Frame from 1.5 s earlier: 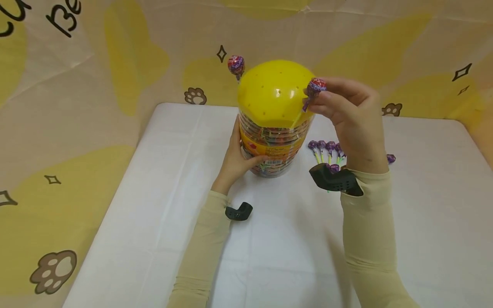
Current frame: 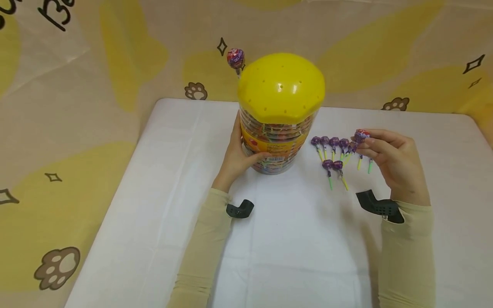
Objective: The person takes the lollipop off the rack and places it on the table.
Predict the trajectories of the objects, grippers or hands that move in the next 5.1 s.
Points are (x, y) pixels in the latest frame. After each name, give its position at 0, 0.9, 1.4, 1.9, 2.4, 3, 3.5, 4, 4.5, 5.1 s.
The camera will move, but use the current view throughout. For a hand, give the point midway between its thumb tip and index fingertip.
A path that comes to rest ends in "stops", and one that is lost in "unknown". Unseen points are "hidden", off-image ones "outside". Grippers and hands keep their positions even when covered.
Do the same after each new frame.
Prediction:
purple lollipop with yellow stick: (359, 139) (357, 164) (353, 167) stops
right hand: (363, 136) (362, 159) (353, 163) (350, 163) (355, 162) (360, 149) (363, 143) (358, 132) (339, 104) (291, 77)

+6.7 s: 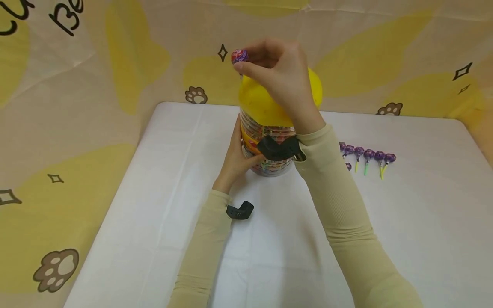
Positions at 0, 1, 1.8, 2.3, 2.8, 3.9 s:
purple lollipop with yellow stick: (240, 59) (270, 61) (324, 104) (341, 131) (356, 148) (363, 175)
right hand: (236, 58) (270, 57) (325, 99) (344, 127) (359, 144) (362, 170)

